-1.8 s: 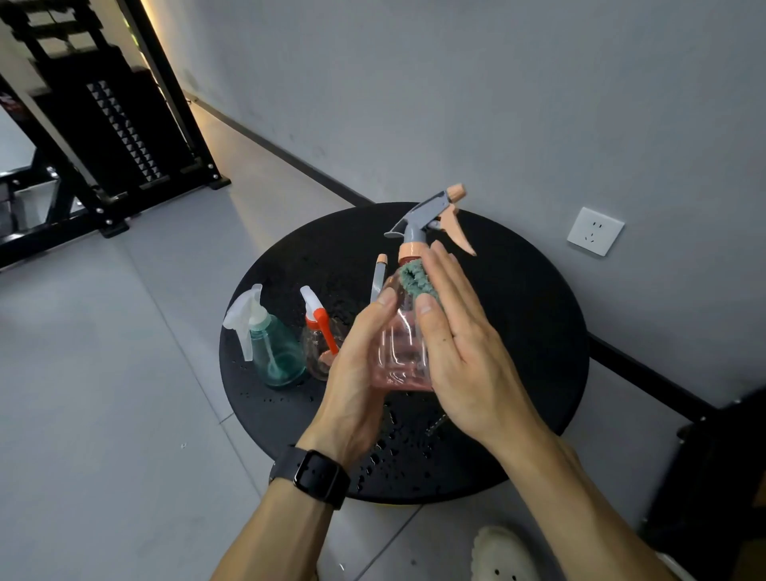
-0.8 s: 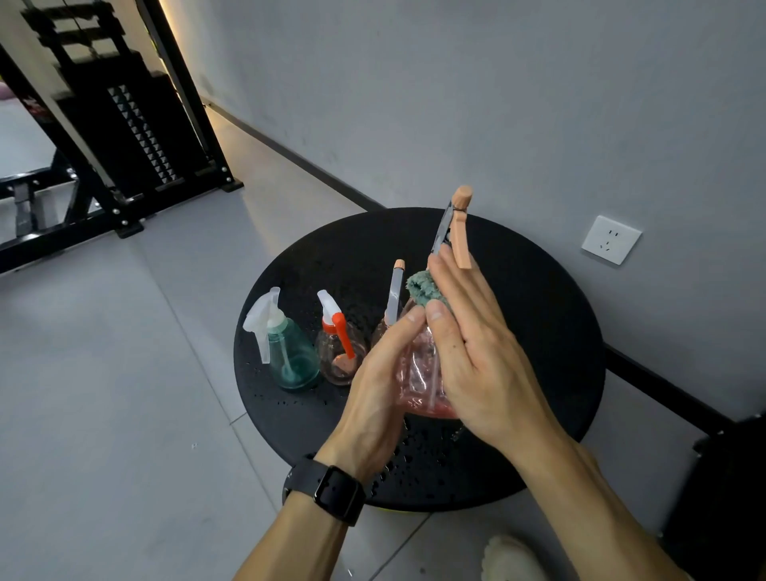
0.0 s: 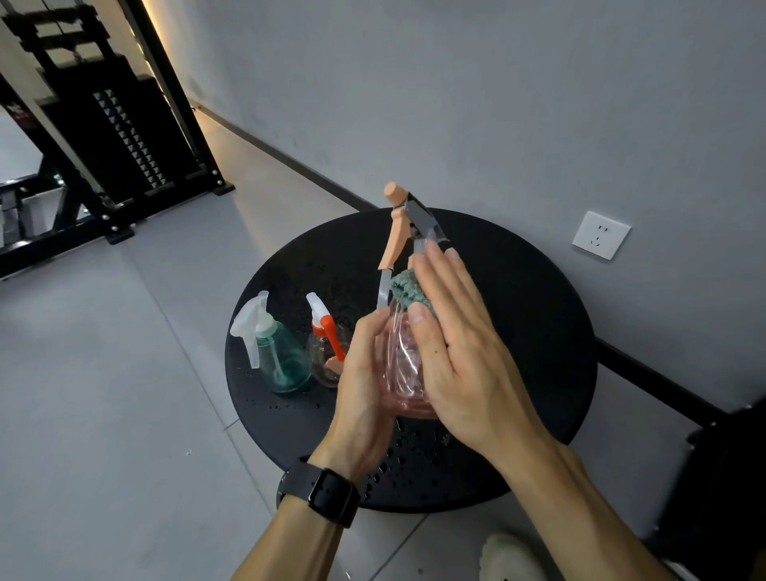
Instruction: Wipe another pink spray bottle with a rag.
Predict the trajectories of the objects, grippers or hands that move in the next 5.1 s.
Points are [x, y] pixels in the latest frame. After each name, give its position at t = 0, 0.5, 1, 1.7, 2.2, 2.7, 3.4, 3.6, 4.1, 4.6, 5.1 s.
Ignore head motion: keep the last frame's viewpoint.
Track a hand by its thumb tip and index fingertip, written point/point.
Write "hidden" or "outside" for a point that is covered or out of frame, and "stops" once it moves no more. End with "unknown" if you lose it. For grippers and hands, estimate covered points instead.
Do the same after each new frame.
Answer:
pink spray bottle: [407, 335] [402, 329] [399, 332] [393, 325] [406, 335] [390, 324] [420, 336] [415, 339] [411, 329] [412, 339] [407, 337]
green rag: [407, 289] [407, 288] [401, 294] [405, 293] [413, 285] [404, 301] [427, 283] [422, 286] [424, 280] [412, 289] [413, 284]
left hand: [394, 311]/[433, 331] [403, 297]/[417, 301] [383, 300]/[425, 296] [389, 294]/[419, 289] [395, 297]/[437, 313] [381, 295]/[406, 289] [420, 307]/[440, 311] [407, 308]/[439, 315] [384, 286]/[429, 296] [410, 310]/[437, 323] [400, 297]/[426, 313]
right hand: [418, 303]/[419, 247] [414, 306]/[416, 247] [413, 309]/[414, 250] [410, 312]/[419, 250] [425, 298]/[424, 244] [417, 318]/[420, 261] [443, 297]/[445, 241] [434, 301]/[436, 246] [438, 296]/[438, 238] [428, 302]/[423, 247] [426, 297]/[427, 243]

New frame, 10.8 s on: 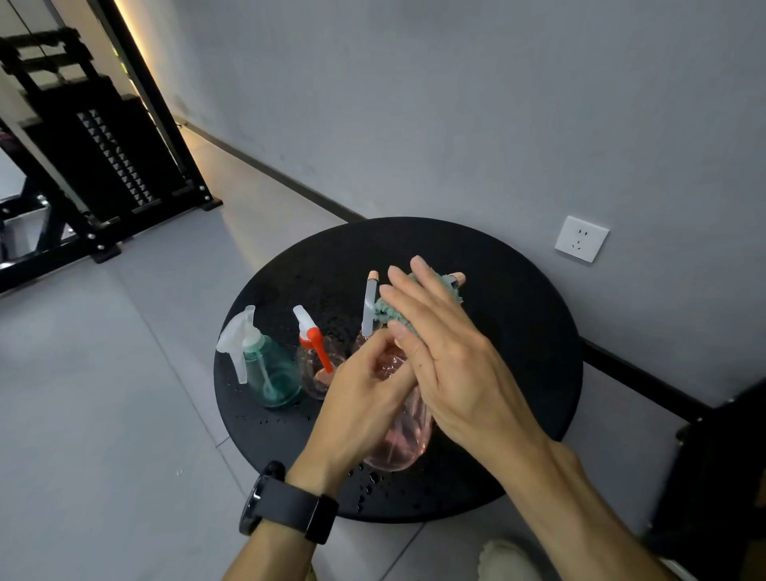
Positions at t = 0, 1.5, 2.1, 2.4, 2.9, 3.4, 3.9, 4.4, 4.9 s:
pink spray bottle: [405, 413] [401, 391] [393, 379] [408, 370] [401, 403] [401, 398] [385, 387] [367, 372] [330, 355]
green rag: [388, 314] [444, 290] [417, 296] [425, 283] [388, 312] [395, 306] [375, 322] [368, 332] [334, 370]
left hand: [426, 359]/[428, 346] [418, 343]/[417, 339] [412, 339]/[403, 318] [403, 339]/[406, 318] [397, 338]/[407, 318] [388, 325]/[411, 321] [375, 317]/[399, 293] [352, 294]/[373, 288] [318, 289]/[350, 294]
right hand: [398, 320]/[385, 281] [452, 296]/[436, 281] [426, 302]/[397, 316] [433, 293]/[411, 253] [398, 326]/[384, 270] [403, 318]/[396, 268] [383, 340]/[372, 285] [372, 344]/[357, 291] [341, 378]/[325, 325]

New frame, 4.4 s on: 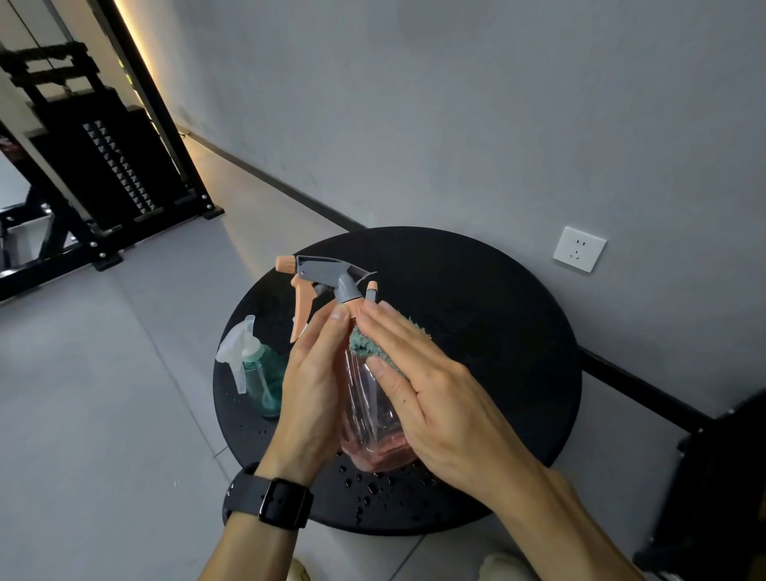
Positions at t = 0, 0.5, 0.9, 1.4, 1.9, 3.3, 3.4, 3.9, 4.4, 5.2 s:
pink spray bottle: [365, 383] [329, 366] [327, 360] [333, 353] [400, 355] [446, 342] [447, 344] [450, 348] [436, 344] [436, 344]
green rag: [366, 344] [332, 382] [343, 378] [400, 350] [497, 304] [537, 300] [537, 300] [533, 302] [448, 346] [378, 412]
left hand: [351, 305]/[371, 300] [317, 300]/[349, 305] [301, 297]/[332, 301] [296, 291]/[321, 293] [393, 305]/[399, 303] [450, 312]/[431, 307] [450, 315]/[431, 311] [457, 320]/[433, 310] [441, 320]/[480, 336] [353, 383]/[381, 371]
right hand: [370, 356]/[356, 303] [339, 389]/[323, 337] [357, 390]/[343, 338] [409, 364]/[404, 314] [504, 320]/[495, 280] [545, 314]/[534, 281] [545, 313]/[536, 281] [540, 315]/[532, 284] [457, 359]/[453, 318] [386, 403]/[378, 379]

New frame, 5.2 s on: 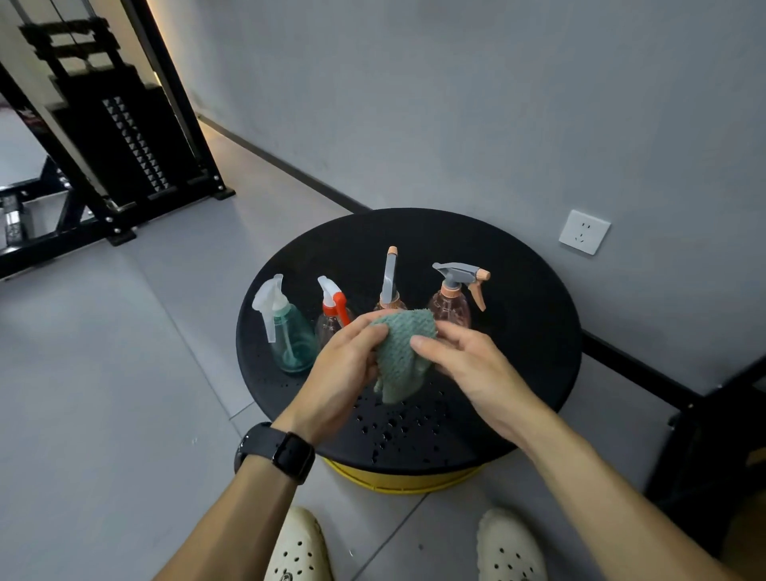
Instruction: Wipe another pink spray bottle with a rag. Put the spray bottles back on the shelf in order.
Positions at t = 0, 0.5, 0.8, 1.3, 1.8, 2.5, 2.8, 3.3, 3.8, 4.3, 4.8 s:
pink spray bottle: [450, 300] [450, 300] [450, 300] [450, 300] [450, 300] [450, 300] [450, 300] [449, 310] [460, 314] [563, 322] outside
green rag: [402, 350] [425, 416] [416, 424] [411, 414] [409, 411] [413, 416] stops
left hand: [380, 326]/[405, 317] [409, 404]/[414, 385] [402, 406]/[406, 393] [397, 392]/[390, 366] [403, 424]/[407, 406] [409, 382]/[407, 357] [420, 333]/[421, 321] [432, 299]/[430, 281] [434, 298]/[433, 276] [513, 288]/[514, 262] [738, 289]/[734, 240]
right hand: [410, 341]/[402, 323] [441, 395]/[432, 395] [428, 401]/[425, 400] [437, 390]/[430, 386] [418, 413]/[410, 408] [473, 342]/[467, 334] [487, 280]/[487, 272] [457, 274]/[458, 250] [469, 275]/[465, 265] [589, 265]/[571, 255] outside

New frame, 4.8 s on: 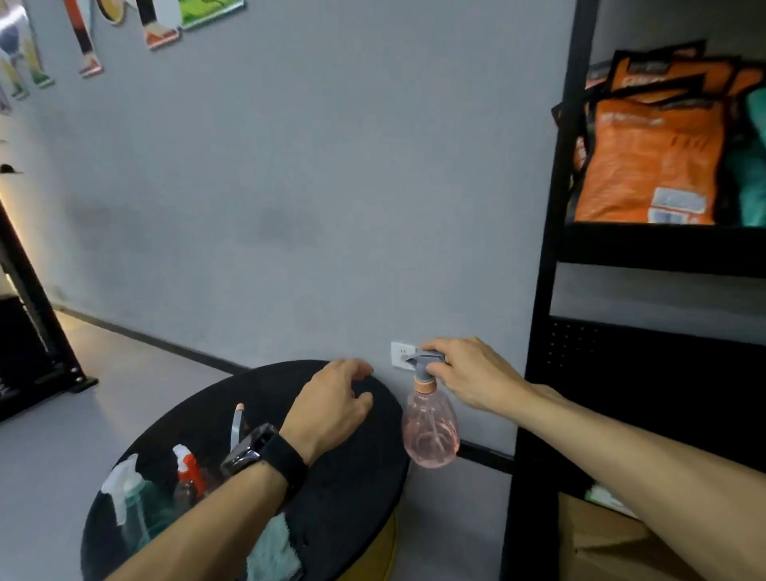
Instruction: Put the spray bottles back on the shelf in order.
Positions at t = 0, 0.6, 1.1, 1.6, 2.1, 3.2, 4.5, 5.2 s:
pink spray bottle: [429, 414] [544, 418] [599, 440] [612, 432] [580, 414] [565, 417] [544, 435] hidden
left hand: [369, 391]/[372, 367] [469, 360]/[471, 308] [510, 357]/[510, 296] [526, 369]/[526, 317] [503, 371]/[503, 333] [510, 376]/[513, 344] [252, 441]/[250, 406] [188, 465]/[193, 451]
right hand: [434, 360]/[425, 358] [546, 344]/[527, 329] [604, 361]/[586, 352] [623, 367]/[603, 350] [592, 365]/[578, 356] [571, 369]/[568, 354] [318, 422]/[319, 411] [255, 467]/[262, 450]

